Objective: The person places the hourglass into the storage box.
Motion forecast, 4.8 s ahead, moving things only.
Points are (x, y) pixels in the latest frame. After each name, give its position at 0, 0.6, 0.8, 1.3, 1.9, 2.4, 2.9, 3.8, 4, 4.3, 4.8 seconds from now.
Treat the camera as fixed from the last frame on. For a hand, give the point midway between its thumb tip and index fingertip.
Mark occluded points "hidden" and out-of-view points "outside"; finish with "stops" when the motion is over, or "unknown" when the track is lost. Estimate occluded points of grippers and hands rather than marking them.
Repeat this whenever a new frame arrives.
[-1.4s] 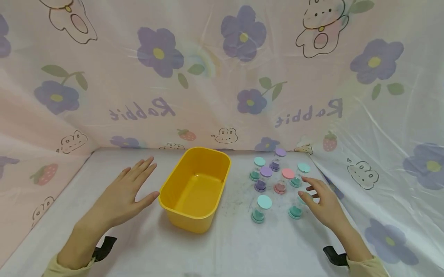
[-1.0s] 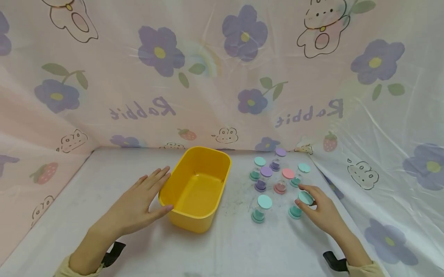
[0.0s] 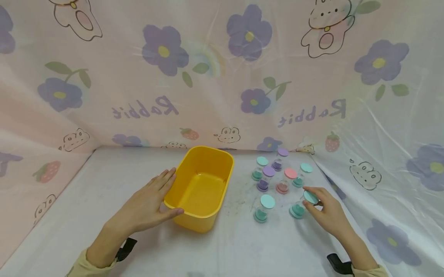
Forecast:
teal hourglass: (304, 204) (298, 184) (291, 177) (268, 159) (233, 154) (214, 159) (204, 166) (199, 172) stops
right hand: (307, 197) (302, 177) (296, 168) (270, 151) (232, 147) (210, 153) (201, 162) (197, 167) (196, 168) (197, 167) (198, 164)

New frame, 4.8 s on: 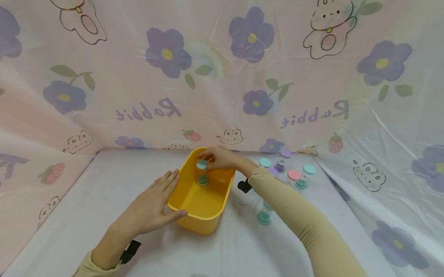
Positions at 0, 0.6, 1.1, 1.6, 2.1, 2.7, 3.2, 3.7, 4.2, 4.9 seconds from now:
teal hourglass: (266, 212) (266, 212) (266, 212) (266, 212) (266, 212) (268, 211) (266, 210) (263, 200) (257, 187) (235, 171)
right hand: (201, 166) (218, 155) (249, 158) (271, 178) (273, 198) (272, 205) (271, 203) (268, 193) (262, 179) (238, 162)

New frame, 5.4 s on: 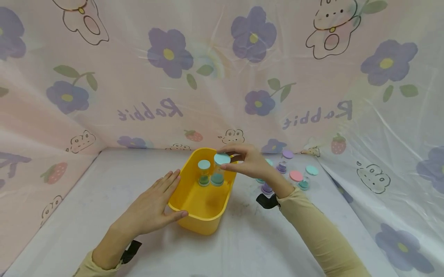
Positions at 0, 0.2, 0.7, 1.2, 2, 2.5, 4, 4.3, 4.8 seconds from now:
teal hourglass: (219, 169) (214, 172) (204, 177) (199, 178) (197, 183) stops
right hand: (221, 161) (214, 164) (203, 171) (197, 173) (195, 178) (195, 178) (200, 171) (215, 164) (259, 158)

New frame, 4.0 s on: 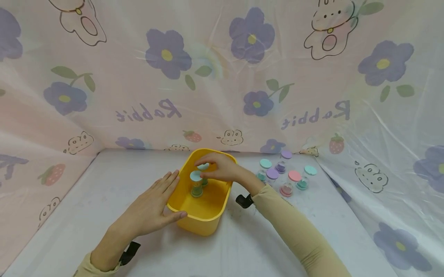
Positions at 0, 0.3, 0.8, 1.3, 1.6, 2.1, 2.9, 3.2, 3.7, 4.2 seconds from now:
pink hourglass: (290, 183) (290, 183) (290, 183) (290, 183) (290, 183) (291, 184) (291, 185) (292, 187) (287, 187) (276, 184)
right hand: (199, 172) (214, 165) (258, 159) (293, 166) (297, 173) (297, 176) (297, 177) (297, 179) (293, 178) (282, 174)

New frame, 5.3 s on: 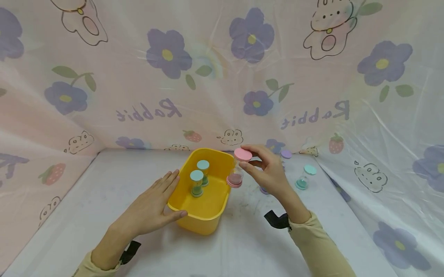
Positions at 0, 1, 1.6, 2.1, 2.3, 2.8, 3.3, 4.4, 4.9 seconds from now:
pink hourglass: (239, 168) (204, 182) (195, 190) (191, 195) stops
right hand: (243, 158) (202, 176) (195, 185) (191, 188) (191, 190) (190, 190) (191, 190) (216, 170) (255, 162)

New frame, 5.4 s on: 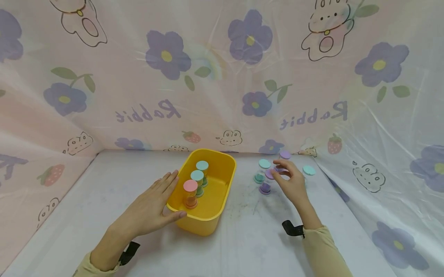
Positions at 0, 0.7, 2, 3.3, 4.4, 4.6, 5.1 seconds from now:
purple hourglass: (268, 182) (268, 182) (267, 180) (248, 173) (213, 182) (206, 188) (195, 198)
right hand: (275, 168) (273, 175) (272, 173) (252, 163) (212, 172) (206, 179) (193, 193)

